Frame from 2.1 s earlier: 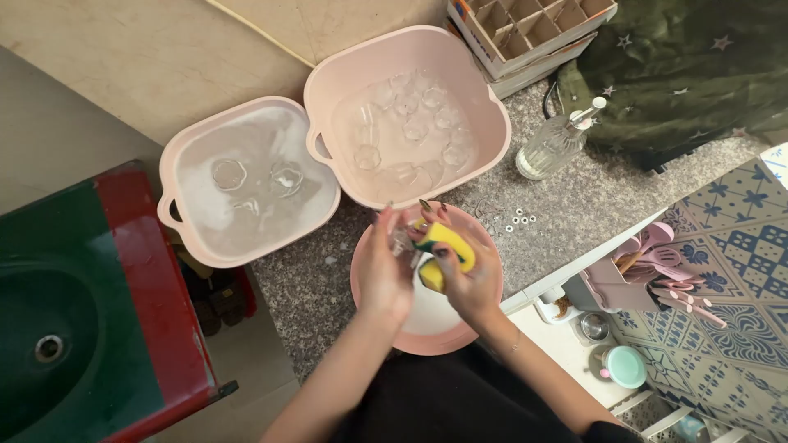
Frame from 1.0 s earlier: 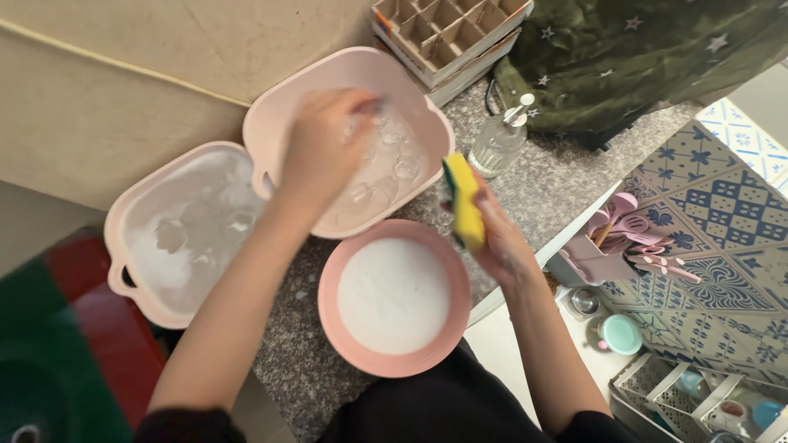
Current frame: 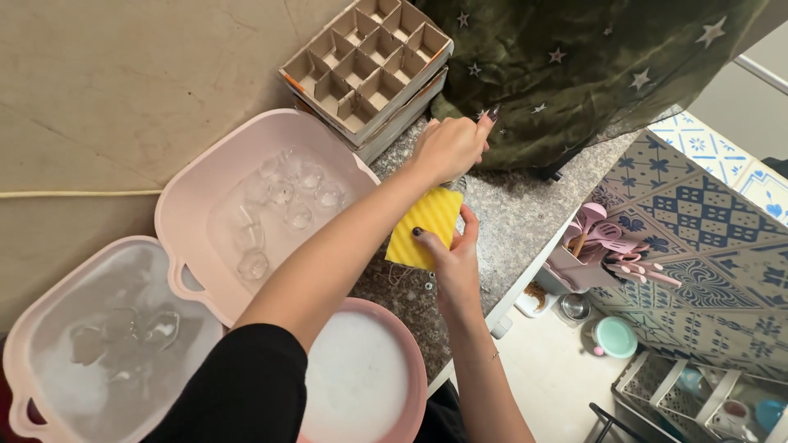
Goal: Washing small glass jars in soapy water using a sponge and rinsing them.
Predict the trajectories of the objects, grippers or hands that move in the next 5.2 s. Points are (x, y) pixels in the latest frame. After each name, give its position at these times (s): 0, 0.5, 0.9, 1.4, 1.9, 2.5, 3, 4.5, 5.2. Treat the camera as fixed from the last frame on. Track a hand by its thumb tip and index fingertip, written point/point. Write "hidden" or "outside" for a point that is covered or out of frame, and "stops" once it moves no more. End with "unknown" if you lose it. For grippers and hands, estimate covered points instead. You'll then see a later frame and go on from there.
yellow and green sponge: (424, 228) (416, 230) (381, 283) (333, 375) (360, 373) (333, 373) (311, 371) (335, 372) (289, 399)
small glass jar: hidden hidden hidden hidden hidden (259, 265) (306, 363) (277, 387) (281, 380)
left hand: (489, 116)/(478, 156) (483, 111)/(461, 155) (451, 86)/(453, 116) (228, 252)/(224, 248) (259, 270)/(262, 263) (230, 254)/(263, 264) (305, 360)/(308, 350) (288, 390)/(265, 369) (263, 363)/(281, 336)
right hand: (421, 234)/(455, 206) (417, 235)/(446, 203) (387, 292)/(401, 242) (326, 396)/(304, 370) (344, 370)/(337, 351) (329, 350)/(320, 328) (306, 388)/(295, 355) (318, 368)/(319, 360) (290, 417)/(276, 359)

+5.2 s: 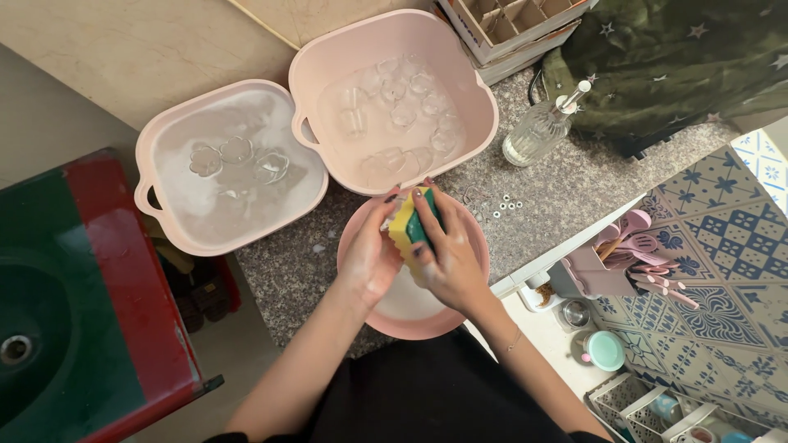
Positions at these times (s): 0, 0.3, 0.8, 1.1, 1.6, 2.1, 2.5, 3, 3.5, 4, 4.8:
yellow and green sponge: (416, 229) (417, 228) (414, 233) (414, 238) (421, 245) (423, 248) (420, 243) (412, 249) (415, 248) stops
small glass jar: (392, 225) (394, 226) (398, 227) (401, 233) (406, 242) (408, 242) (397, 240) (389, 235) (401, 225) (403, 229) (389, 237)
left hand: (385, 203)/(399, 190) (388, 203)/(404, 192) (376, 211)/(395, 208) (389, 214)/(393, 214) (402, 217)/(395, 227) (395, 220)/(395, 233) (383, 213)/(391, 240) (376, 205)/(375, 207) (388, 203)/(393, 212) (393, 214)/(394, 213) (370, 213)/(387, 214)
right hand: (411, 245)/(416, 193) (412, 249)/(414, 188) (406, 255)/(408, 208) (409, 239)/(417, 208) (424, 239)/(420, 223) (412, 247)/(416, 225) (413, 250)/(415, 209) (407, 245)/(399, 229) (399, 254)/(405, 230) (396, 261)/(401, 239) (391, 264)/(394, 222)

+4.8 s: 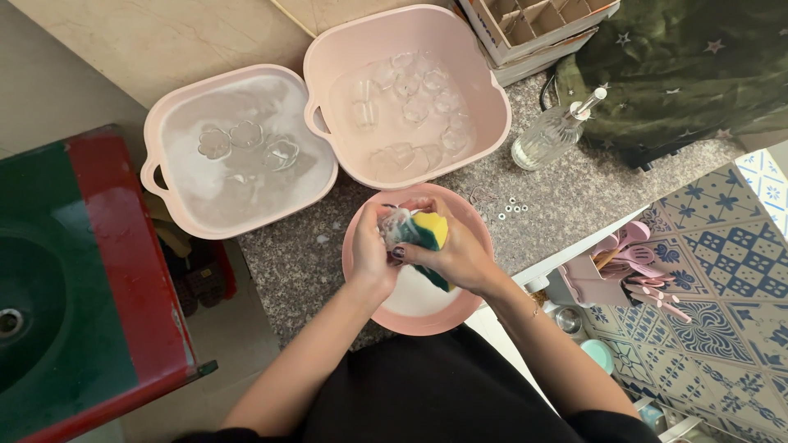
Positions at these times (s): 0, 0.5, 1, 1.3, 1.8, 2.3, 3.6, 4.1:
yellow and green sponge: (427, 244) (432, 247) (431, 247) (427, 249) (431, 228) (436, 219) (416, 229) (420, 234)
left hand: (379, 204)/(396, 206) (397, 208)/(408, 204) (396, 209)/(411, 202) (383, 202)/(409, 214) (387, 202)/(406, 224) (386, 209)/(404, 221) (395, 204)/(395, 215) (405, 198)/(395, 210)
right hand: (400, 256)/(405, 213) (410, 240)/(406, 227) (407, 239)/(408, 221) (416, 245)/(407, 230) (436, 191)/(460, 154) (454, 197)/(461, 168) (415, 239)/(412, 211) (413, 232)/(419, 221)

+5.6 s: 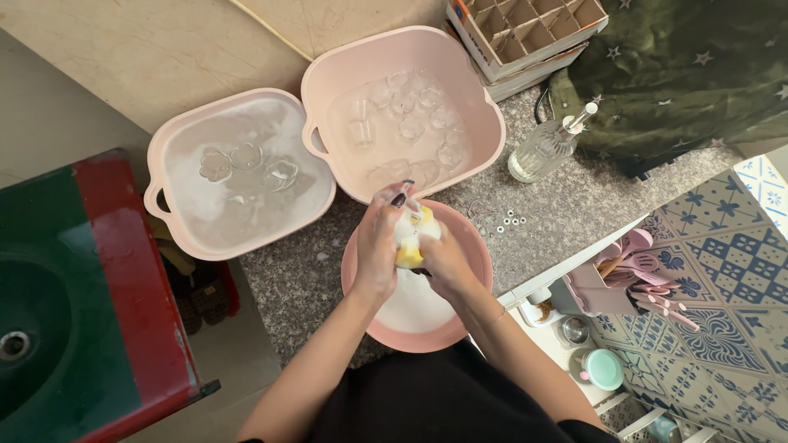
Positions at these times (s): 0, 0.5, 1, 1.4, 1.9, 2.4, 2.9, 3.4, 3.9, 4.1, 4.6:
yellow and green sponge: (415, 237) (425, 230) (424, 233) (431, 241) (433, 232) (417, 220) (417, 236) (439, 231) (417, 233) (419, 233) (423, 222)
small glass jar: (405, 225) (397, 219) (392, 219) (408, 220) (401, 217) (390, 217) (397, 229) (376, 233) (397, 235) (404, 231) (392, 224)
left hand: (395, 207)/(403, 188) (406, 211)/(410, 203) (406, 214)/(402, 204) (414, 213)/(416, 203) (420, 208)/(412, 195) (392, 212)/(403, 201) (396, 216)/(406, 177) (356, 205)/(375, 199) (385, 206)/(411, 209) (388, 203)/(417, 197) (377, 199)/(392, 191)
right hand: (408, 237)/(399, 225) (409, 239)/(411, 233) (409, 242)/(411, 236) (419, 238)/(416, 217) (410, 242)/(416, 231) (400, 245)/(401, 214) (404, 244)/(401, 222) (428, 234)/(444, 206) (404, 252)/(406, 216) (408, 244)/(406, 214) (397, 247)/(424, 203)

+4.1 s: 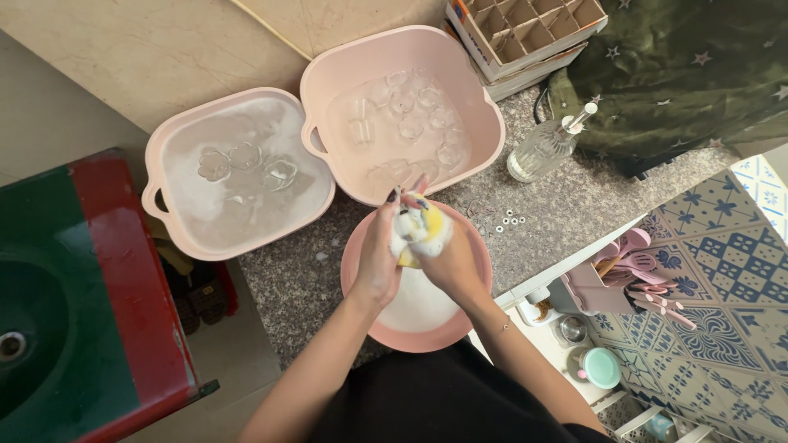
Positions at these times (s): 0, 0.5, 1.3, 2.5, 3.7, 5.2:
yellow and green sponge: (421, 231) (426, 221) (437, 221) (412, 254) (397, 258) (431, 243)
small glass jar: (405, 229) (393, 222) (406, 212) (249, 169) (273, 201) (277, 219)
small glass jar: hidden hidden hidden hidden (393, 146) (400, 228)
left hand: (389, 200)/(419, 195) (378, 196)/(393, 189) (418, 208)/(426, 199) (278, 172)/(261, 158) (285, 187)/(263, 169) (390, 234)/(395, 231)
right hand: (409, 242)/(407, 212) (398, 245)/(425, 201) (418, 222)/(421, 203) (410, 279)/(422, 229) (378, 144)/(384, 115) (435, 260)/(440, 212)

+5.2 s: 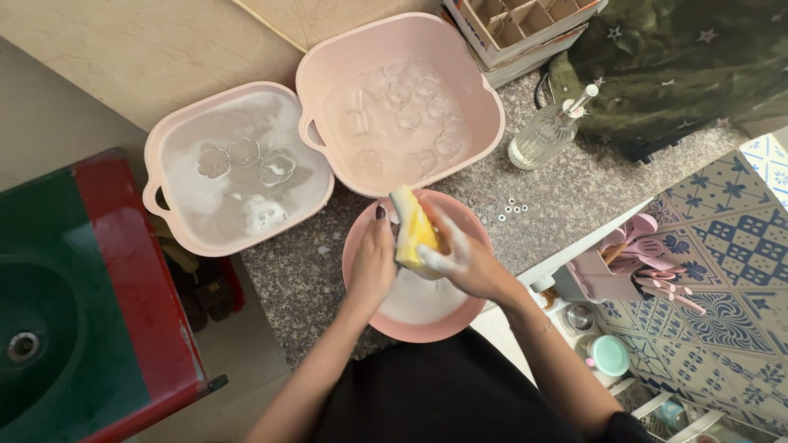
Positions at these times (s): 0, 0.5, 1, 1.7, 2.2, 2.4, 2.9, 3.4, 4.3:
yellow and green sponge: (416, 231) (417, 241) (424, 241) (400, 246) (400, 258) (397, 259) (392, 245) (398, 244) (403, 250)
small glass jar: (390, 218) (404, 233) (413, 221) (427, 225) (420, 233) (415, 236) (422, 234) (430, 227) (391, 216)
left hand: (380, 224)/(386, 222) (395, 218)/(391, 216) (415, 231)/(389, 208) (402, 236)/(393, 220) (412, 250)/(423, 244) (405, 246)/(415, 240) (402, 236)/(402, 222) (411, 255)/(393, 203) (389, 221)/(388, 202)
right hand: (423, 248)/(428, 201) (415, 250)/(416, 221) (415, 238)/(414, 212) (421, 239)/(427, 197) (404, 242)/(408, 219) (397, 240)/(403, 231) (405, 229)/(415, 211) (441, 208)/(417, 216) (399, 277)/(406, 215)

